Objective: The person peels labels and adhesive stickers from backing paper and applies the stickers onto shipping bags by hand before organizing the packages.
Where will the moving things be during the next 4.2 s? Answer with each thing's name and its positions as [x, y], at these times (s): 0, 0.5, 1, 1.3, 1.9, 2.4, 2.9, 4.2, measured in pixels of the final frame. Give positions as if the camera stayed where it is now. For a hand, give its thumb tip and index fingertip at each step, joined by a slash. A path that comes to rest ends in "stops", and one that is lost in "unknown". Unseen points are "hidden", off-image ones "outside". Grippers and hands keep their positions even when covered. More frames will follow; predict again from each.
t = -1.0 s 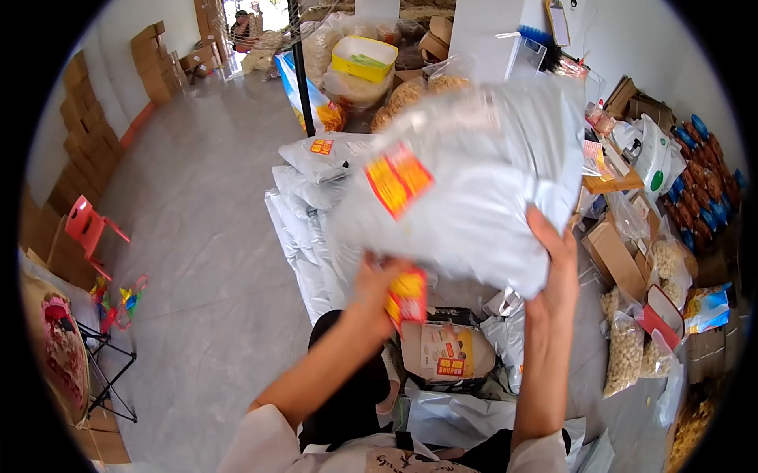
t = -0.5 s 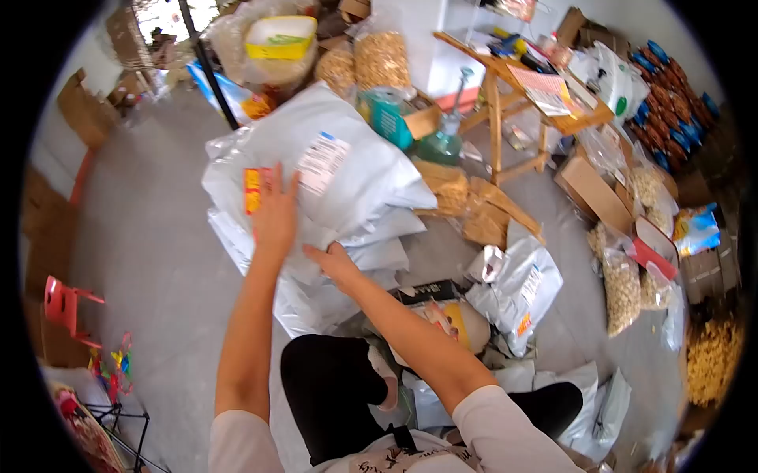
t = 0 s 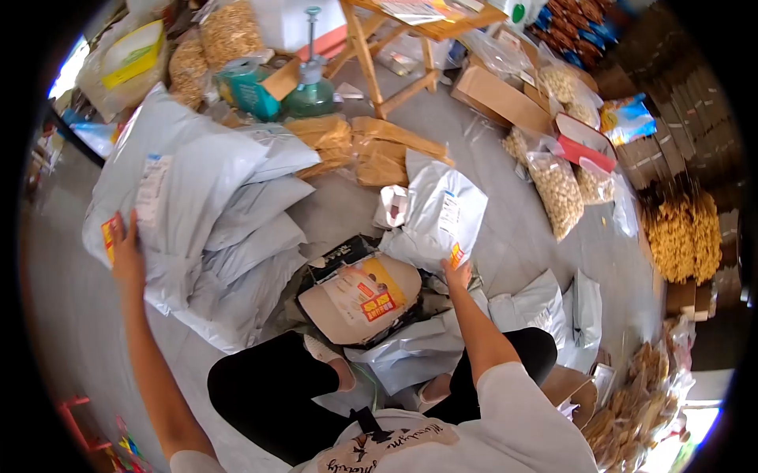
grey shipping bag with red sticker: [441, 219] [444, 223] [449, 219] [471, 235] [425, 287] [261, 262] [261, 251] [250, 206]
grey shipping bag with red sticker: [529, 307] [529, 307] [521, 322] [523, 318] [549, 244] [312, 198] [318, 190] [318, 199]
red and yellow sticker strip: [345, 284] [371, 263] [404, 262] [438, 260] [375, 276] [228, 256] hidden [260, 247]
left hand: [122, 248]/[126, 215] [396, 252]/[393, 247] [429, 242]/[412, 241] [463, 239]/[445, 234] [405, 214]/[398, 222] [220, 214]/[212, 215] [230, 193]/[224, 184] [296, 231]/[298, 227]
right hand: [441, 264]/[469, 260] [489, 249]/[496, 242] [528, 345]/[528, 351] [528, 343]/[526, 345] [600, 262]/[584, 256] [377, 216]/[359, 209] [323, 234]/[324, 232] [441, 185]/[444, 195]

